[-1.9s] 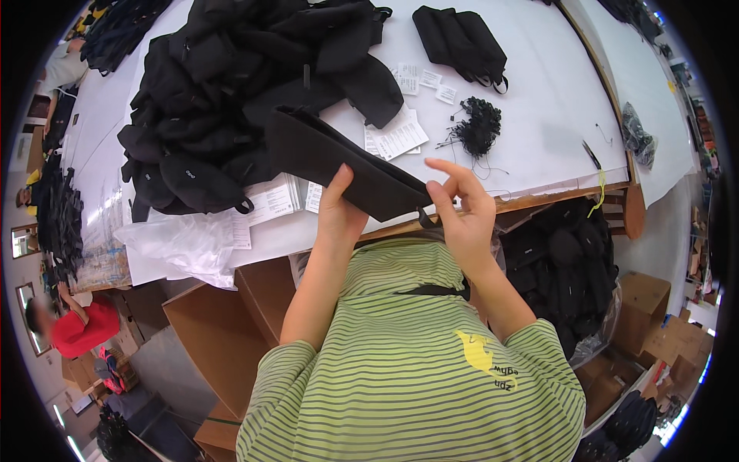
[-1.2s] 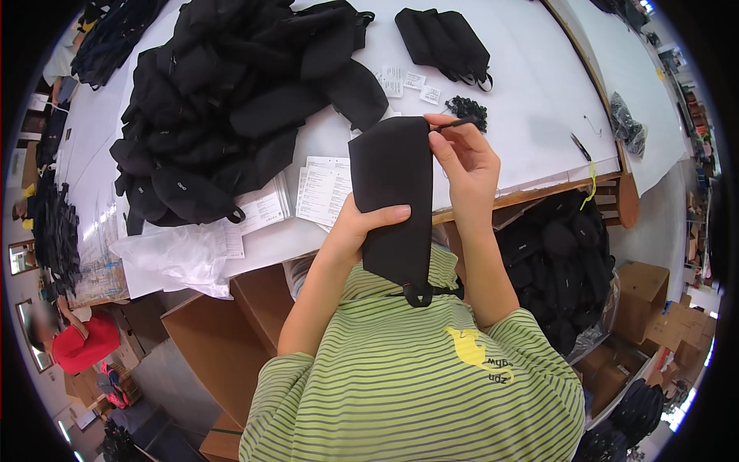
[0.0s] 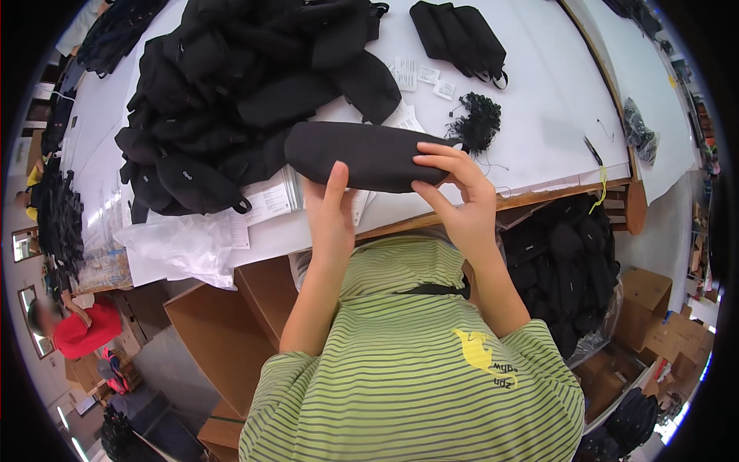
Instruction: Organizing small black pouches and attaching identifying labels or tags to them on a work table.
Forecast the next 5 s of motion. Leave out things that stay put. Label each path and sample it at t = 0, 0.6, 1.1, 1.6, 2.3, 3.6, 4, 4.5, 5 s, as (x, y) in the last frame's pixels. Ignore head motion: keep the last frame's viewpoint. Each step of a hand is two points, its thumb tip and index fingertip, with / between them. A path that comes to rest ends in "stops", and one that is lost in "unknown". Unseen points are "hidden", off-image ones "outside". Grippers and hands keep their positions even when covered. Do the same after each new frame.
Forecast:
black zip pouch: (367, 156) (505, 22) (503, 38) stops
black and white hang tags: hidden hidden hidden (329, 178) (355, 193) (357, 209) (359, 212) (362, 239) (358, 209)
black tag string: hidden hidden hidden hidden (510, 62) (387, 193) (386, 192) (371, 211) (370, 200)
left hand: (339, 162)/(329, 140) (329, 187)/(306, 168) (327, 199)/(301, 179) (320, 183)/(312, 175) (367, 189)/(359, 176) (369, 207)/(372, 186) (371, 210)/(375, 188) (366, 211)/(370, 215) (340, 172)/(337, 173)
right hand: (418, 186)/(420, 159) (529, 62)/(527, 61) (515, 52)/(519, 55) (440, 152)/(443, 146) (506, 50)/(507, 41) (391, 188)/(384, 180) (388, 193)/(385, 184) (381, 213)/(379, 206) (376, 210)/(381, 211)

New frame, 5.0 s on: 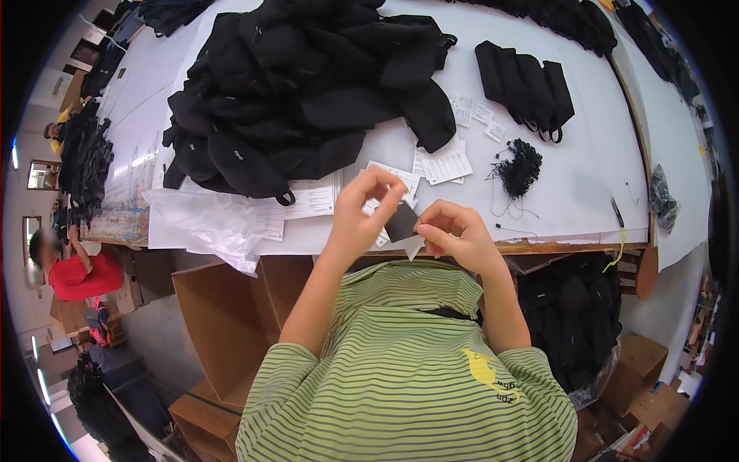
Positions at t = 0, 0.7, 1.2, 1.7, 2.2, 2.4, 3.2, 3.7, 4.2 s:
black zip pouch: (344, 111) (353, 134) (392, 162) (384, 158) (381, 165) (381, 166) (385, 171) (385, 171) (399, 180)
black and white hang tags: (403, 225) (428, 218) (456, 241) (440, 201) (405, 204) (403, 211) (420, 207) (413, 217) (456, 228)
black tag string: (416, 219) (449, 213) (471, 227) (409, 219) (409, 222) (409, 223) (409, 228) (410, 240) (455, 223)
left hand: (393, 186)/(390, 187) (310, 108)/(311, 103) (413, 225)/(429, 203) (395, 223)/(397, 211) (383, 228)/(378, 221) (382, 223)/(376, 218) (402, 237)/(401, 231) (405, 241)/(402, 236) (396, 172)/(419, 169)
right hand: (419, 230)/(423, 232) (444, 231)/(446, 234) (465, 243)/(467, 247) (419, 221)/(423, 216) (397, 227)/(399, 221) (398, 228)/(399, 222) (422, 224)/(423, 226) (419, 230)/(420, 231) (474, 222)/(474, 226)

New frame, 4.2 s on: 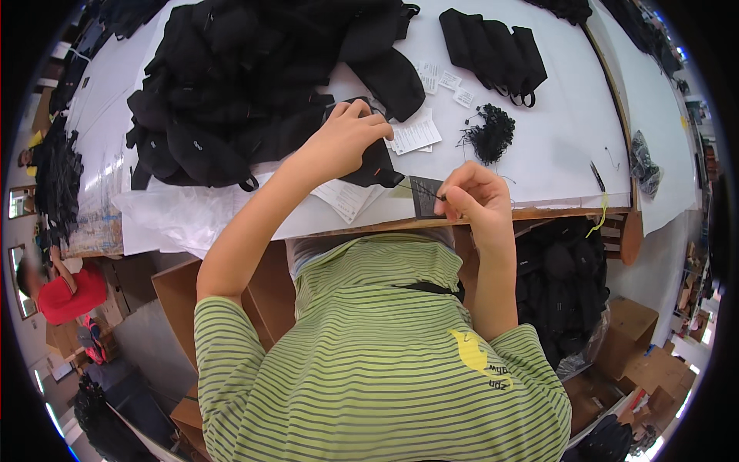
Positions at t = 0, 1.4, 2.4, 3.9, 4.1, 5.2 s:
black zip pouch: (364, 152) (386, 166) (398, 253) (414, 254) (421, 245) (461, 184)
black and white hang tags: (426, 196) (465, 222) (495, 169) hidden hidden hidden
black tag string: (425, 192) (452, 174) (475, 210) hidden hidden hidden
left hand: (360, 145)/(384, 139) (363, 180)/(354, 167) (375, 265)/(365, 252) (436, 111)/(435, 100) (420, 88)/(424, 73) (445, 185)/(445, 175)
right hand: (445, 189)/(446, 193) (470, 198)/(478, 196) (505, 162)/(490, 169) (435, 274)/(442, 261) (449, 269)/(452, 256) (470, 196)/(476, 185)

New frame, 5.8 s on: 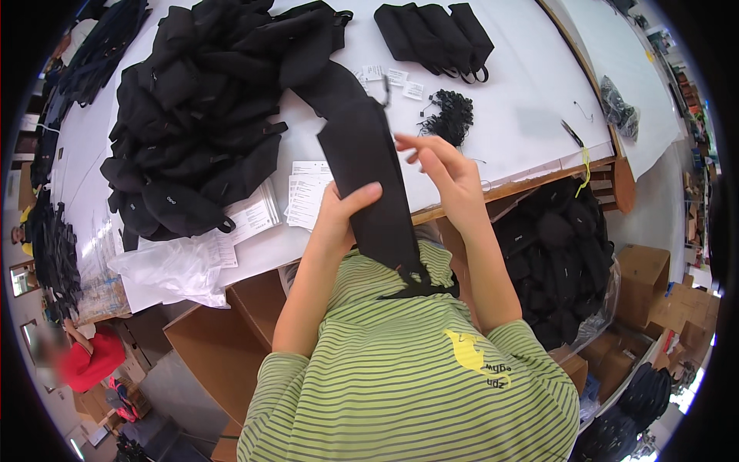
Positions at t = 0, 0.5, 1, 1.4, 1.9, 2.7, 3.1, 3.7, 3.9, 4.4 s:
black zip pouch: (369, 185) (361, 195) (356, 195) (331, 192) (363, 221) (325, 197) (311, 197) (346, 183) (353, 190) (369, 197)
left hand: (376, 186)/(378, 173) (364, 185)/(370, 174) (343, 168)/(368, 177) (325, 163)/(336, 190) (365, 202)/(369, 185) (321, 166)/(329, 187) (307, 170)/(317, 186) (316, 191)/(337, 177) (291, 194)/(291, 177) (317, 194)/(318, 186)
right hand: (410, 159)/(403, 138) (388, 170)/(393, 164) (378, 201)/(385, 195) (361, 257)/(372, 248) (405, 150)/(413, 146) (352, 252)/(357, 245) (349, 257)/(353, 247) (385, 199)/(389, 166) (398, 191)/(398, 169) (410, 199)/(409, 166)

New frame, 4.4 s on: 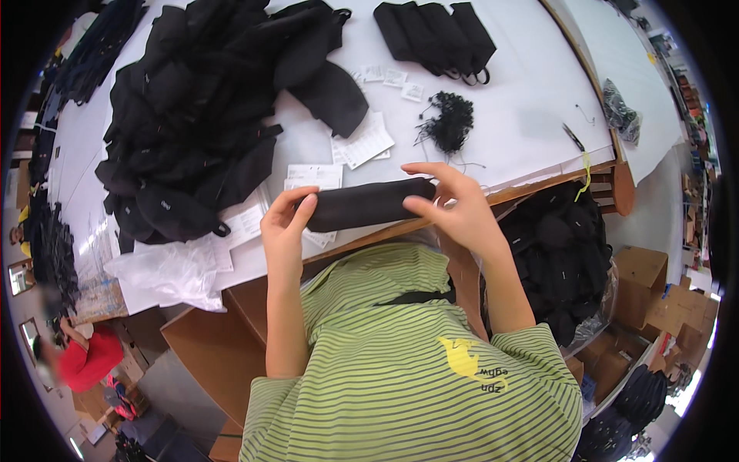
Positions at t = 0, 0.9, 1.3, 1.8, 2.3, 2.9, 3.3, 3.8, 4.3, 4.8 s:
black zip pouch: (367, 204) (492, 30) stops
black and white hang tags: hidden hidden hidden (302, 216) (319, 219) (329, 220) (321, 217) (333, 227) (341, 235) (344, 255)
black tag string: hidden hidden hidden hidden hidden (423, 114) (484, 84) (355, 214) (345, 204) (349, 225)
left hand: (314, 199)/(315, 190) (312, 223)/(280, 197) (302, 213)/(285, 207) (304, 206)/(300, 202) (333, 214)/(324, 207) (342, 215)/(331, 207) (345, 223)/(322, 199) (344, 221)/(339, 211) (336, 230)/(340, 223) (342, 226)/(345, 226)
right hand: (410, 205)/(409, 172) (495, 63)/(506, 42) (505, 72)/(531, 52) (425, 135)/(430, 131) (426, 118)/(430, 114) (429, 107)/(435, 107) (491, 60)/(486, 61) (356, 210)/(349, 172) (360, 212)/(361, 204) (351, 226)/(354, 219)

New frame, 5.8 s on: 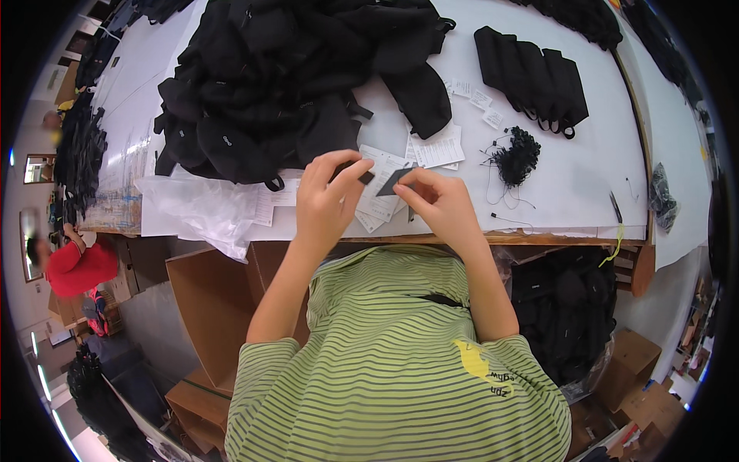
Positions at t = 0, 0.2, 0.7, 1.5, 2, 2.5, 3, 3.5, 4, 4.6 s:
black zip pouch: (328, 136) (327, 157) (328, 156) (332, 156) (332, 156) (332, 156) (363, 159) (389, 179) (400, 158) (375, 234)
black and white hang tags: (395, 182) (376, 178) (375, 192) (400, 192) (400, 213) (394, 212) (447, 186) (463, 185) (466, 175) (498, 226)
black tag string: hidden hidden hidden (388, 200) (395, 219) (393, 228) (439, 195) (480, 204) (468, 200) (456, 196)
left hand: (365, 180)/(358, 172) (352, 207)/(332, 209) (354, 214)/(350, 204) (356, 227)/(353, 221) (387, 234)/(386, 228) (388, 234)/(385, 229) (345, 135)/(371, 124) (367, 174)/(376, 167) (376, 161)/(373, 155) (349, 244)/(339, 232)
right hand: (400, 191)/(404, 191) (373, 198)/(375, 194) (371, 215)/(372, 209) (418, 197)/(422, 186) (405, 208)/(411, 216) (393, 220)/(402, 223) (463, 187)/(461, 196) (513, 191)/(510, 202) (467, 197)/(493, 169) (503, 222)/(492, 204)

